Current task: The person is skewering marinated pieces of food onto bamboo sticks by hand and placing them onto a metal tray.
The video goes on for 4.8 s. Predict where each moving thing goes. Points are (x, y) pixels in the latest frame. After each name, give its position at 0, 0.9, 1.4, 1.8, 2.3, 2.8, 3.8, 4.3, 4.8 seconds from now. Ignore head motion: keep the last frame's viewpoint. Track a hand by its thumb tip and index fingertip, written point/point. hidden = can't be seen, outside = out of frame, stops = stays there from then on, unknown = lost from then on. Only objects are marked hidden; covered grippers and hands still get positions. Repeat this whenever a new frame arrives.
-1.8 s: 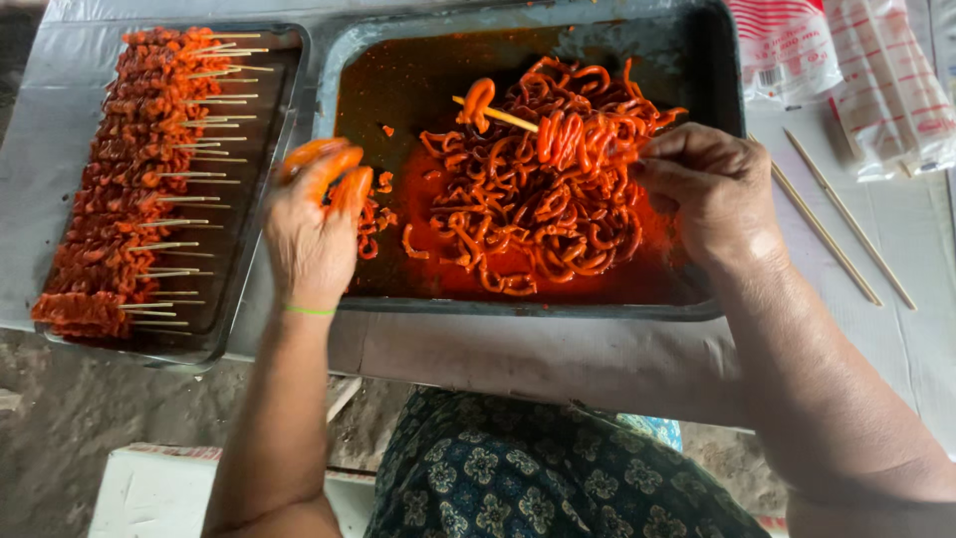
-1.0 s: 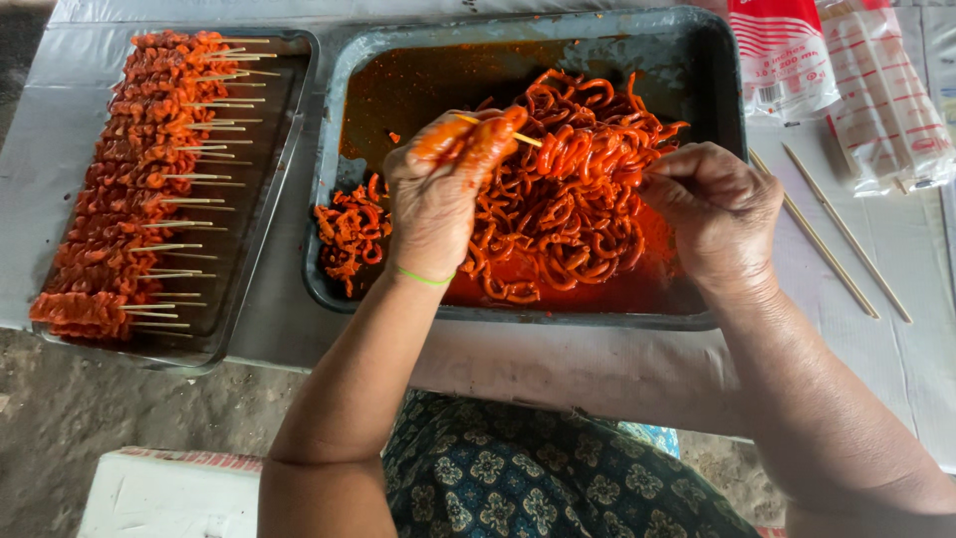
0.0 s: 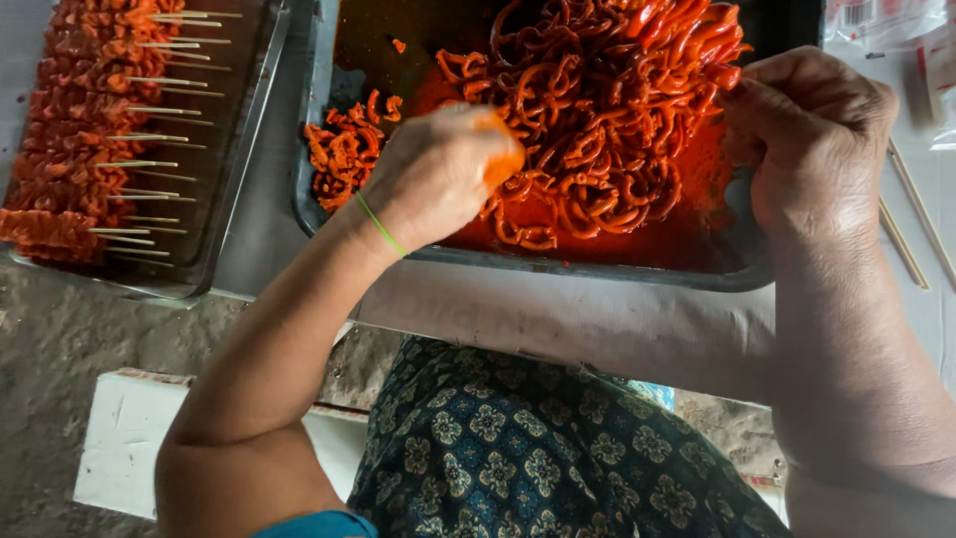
bamboo skewer with marinated intestines: (672, 22) (680, 24) (659, 51) (656, 48) (655, 47) (673, 30) (668, 49) (672, 40) (664, 41)
red marinated intestine strand: (505, 161) (495, 48) (524, 16) (523, 14) (542, 18) (567, 35) (551, 19) (579, 1) (565, 5)
left hand: (504, 158)/(515, 156) outside outside outside outside (541, 39)/(555, 22) (509, 7)/outside (549, 28)/outside outside
right hand: (744, 84)/(743, 91) (766, 90)/(760, 88) (742, 105)/(743, 102) (738, 104)/(743, 100) (733, 106)/(732, 104) (752, 94)/(756, 96) (762, 100)/(777, 78) (760, 98)/(770, 84) (750, 100)/(764, 86)

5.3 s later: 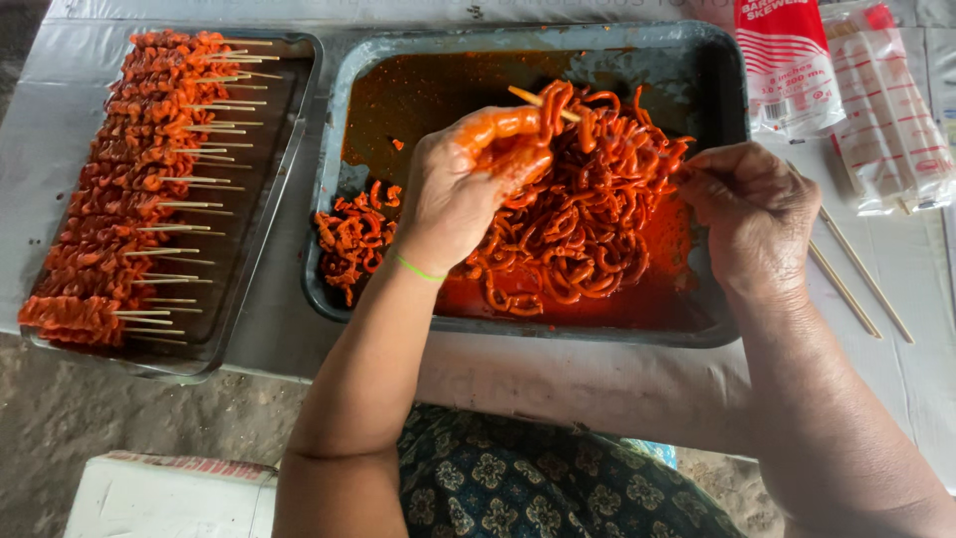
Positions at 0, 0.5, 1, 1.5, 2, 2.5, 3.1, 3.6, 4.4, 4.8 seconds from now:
red marinated intestine strand: (547, 120) (530, 130) (530, 125) (532, 121) (530, 125) (552, 124) (540, 133) (541, 123) (558, 120) (546, 130)
left hand: (537, 153)/(542, 124) (483, 124)/(495, 97) (492, 115)/(497, 95) (494, 117)/(495, 104) (497, 124)/(501, 105) (520, 143)/(533, 129) (489, 114)/(501, 100) (504, 117)/(509, 104) (510, 130)/(517, 117) (496, 118)/(504, 105)
right hand: (689, 182)/(693, 170) (691, 184)/(683, 176) (684, 184)/(679, 179) (685, 181)/(678, 179) (676, 185)/(672, 186) (688, 178)/(689, 176) (693, 180)/(709, 168) (691, 184)/(704, 170) (690, 177)/(687, 177) (695, 180)/(702, 169)

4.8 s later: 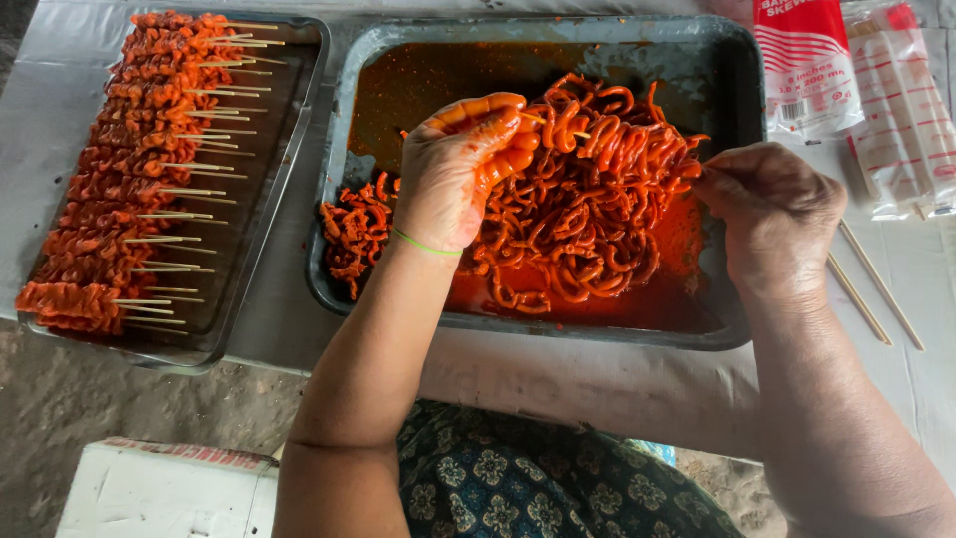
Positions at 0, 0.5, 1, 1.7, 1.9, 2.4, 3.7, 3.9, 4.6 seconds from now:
bamboo skewer with marinated intestines: (621, 146) (619, 145) (615, 150) (602, 157) (600, 156) (588, 133) (581, 124) (585, 121) (584, 139)
red marinated intestine strand: (556, 126) (553, 123) (556, 124) (571, 144) (567, 142) (555, 107) (552, 91) (557, 87) (548, 98)
left hand: (505, 113)/(513, 99) (510, 114)/(514, 98) (534, 114)/(539, 101) (567, 147)/(576, 124) (557, 150)/(560, 128) (588, 152)/(589, 121) (605, 159)/(613, 131) (599, 151)/(606, 120) (552, 143)/(549, 105)
right hand: (705, 179)/(712, 168) (698, 179)/(708, 172) (680, 188)/(691, 183) (680, 186)/(685, 181) (667, 189)/(673, 189) (654, 196)/(650, 198) (644, 200)/(636, 205) stops

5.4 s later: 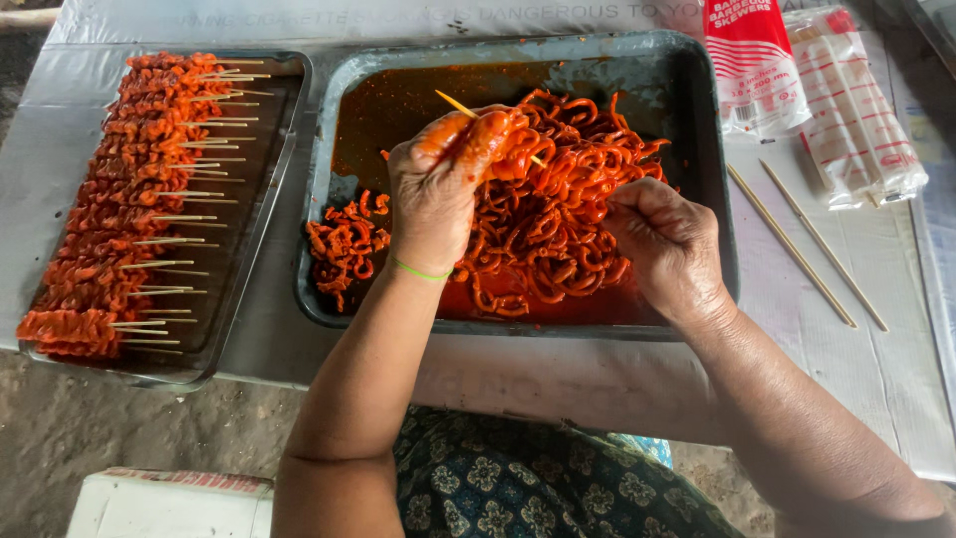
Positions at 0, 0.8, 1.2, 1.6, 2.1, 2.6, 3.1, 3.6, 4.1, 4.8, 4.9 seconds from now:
bamboo skewer with marinated intestines: (532, 157) (532, 165) (543, 142) (544, 158) (554, 155) (540, 168) (611, 125) (724, 134) (737, 116) (756, 92) (758, 91)
red marinated intestine strand: (505, 136) (510, 150) (513, 117) (511, 131) (522, 134) (504, 152) hidden hidden hidden hidden hidden
left hand: (488, 129)/(500, 116) (523, 159)/(527, 153) (569, 199)/(568, 176) (585, 204)/(597, 182) (567, 218)/(580, 191) (557, 195)/(566, 164) (555, 187)/(548, 159) (558, 257)/(557, 246) (426, 129)/(439, 116) (475, 144)/(490, 133) (470, 122)/(483, 110)
right hand: (611, 216)/(610, 213) (610, 222)/(604, 215) (617, 210)/(610, 204) (618, 221)/(623, 219) (624, 211)/(618, 208) (618, 218)/(611, 218) (670, 185)/(675, 179) (747, 139)/(743, 152) (774, 122)/(774, 142) (775, 132)/(785, 133) (778, 133)/(788, 134)

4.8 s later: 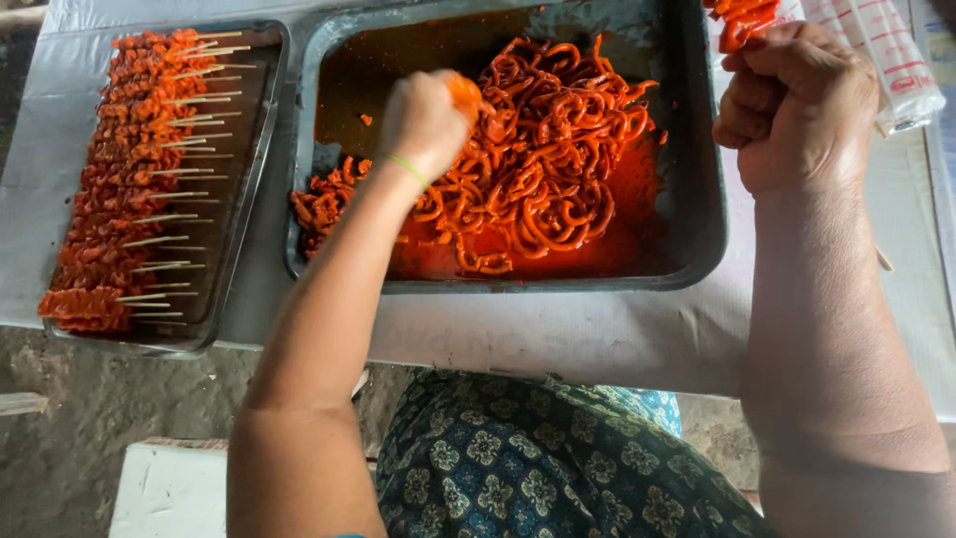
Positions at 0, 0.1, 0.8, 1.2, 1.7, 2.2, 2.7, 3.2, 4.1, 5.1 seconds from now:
bamboo skewer with marinated intestines: (739, 15) (742, 14) outside (726, 16) (707, 18) (675, 4) (596, 56) (570, 108) (568, 109) (584, 107)
red marinated intestine strand: hidden hidden hidden (431, 169) (466, 131) (442, 78) (444, 88) (429, 84) (436, 85) (443, 97)
left hand: (462, 106)/(477, 93) (454, 83)/(466, 69) (438, 85)/(467, 36) (420, 176)/(441, 165) (459, 134)/(465, 129) (434, 25)/(446, 18) (425, 48)/(434, 30) (405, 55)/(411, 37) (415, 61)/(425, 42) (426, 67)/(437, 54)
right hand: (764, 58)/(773, 57) (767, 58)/(777, 58) (764, 57)/(771, 53) (752, 55)/(753, 60) (740, 74)/(742, 75) (727, 81)/(734, 85) (670, 122)/(670, 120) (644, 149)/(632, 148) (640, 150)/(631, 148) (675, 134)/(670, 124)

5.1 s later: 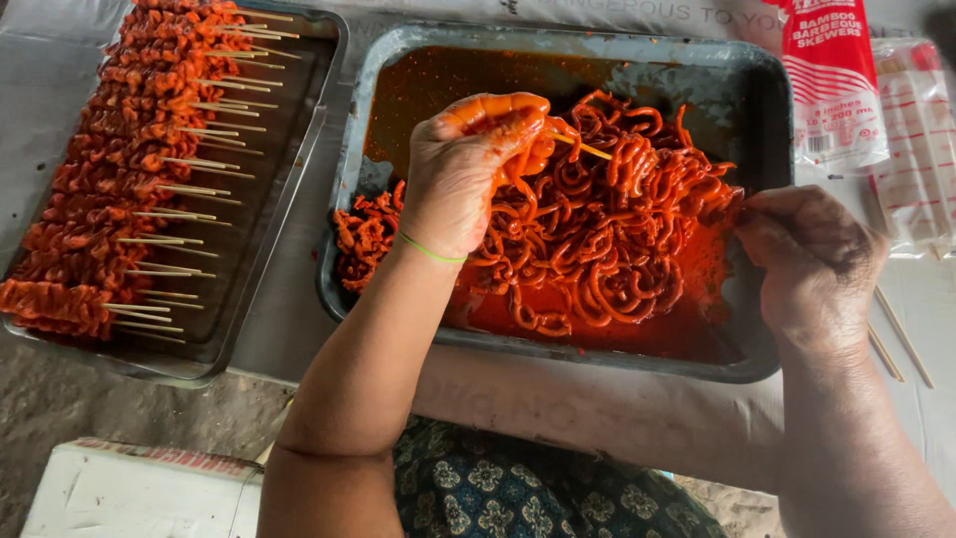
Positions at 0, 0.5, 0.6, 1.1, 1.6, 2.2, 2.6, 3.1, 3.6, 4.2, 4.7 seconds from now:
bamboo skewer with marinated intestines: (657, 176) (649, 175) (647, 173) (670, 157) (661, 171) (657, 165) (667, 147) (655, 167) (648, 170) (642, 170) (666, 153)
red marinated intestine strand: (535, 149) (546, 146) (551, 135) (587, 129) (556, 133) (558, 134) (580, 111) (554, 121) (549, 129) (554, 128) (572, 115)
left hand: (526, 117)/(536, 102) (529, 109)/(540, 102) (539, 112)/(550, 103) (554, 137)/(573, 125) (530, 115)/(539, 99) (540, 124)/(544, 104) (543, 138)/(553, 95) (525, 112)/(531, 91) (522, 110)/(523, 83) (539, 120)/(546, 93) (534, 116)/(544, 98)
right hand: (749, 225)/(748, 216) (732, 227)/(729, 216) (727, 227)/(725, 218) (745, 228)/(742, 208) (744, 221)/(751, 206) (734, 224)/(744, 212) (750, 213)/(753, 197) (735, 220)/(726, 205) (723, 220)/(714, 209) (718, 218)/(712, 210) (739, 211)/(740, 197)

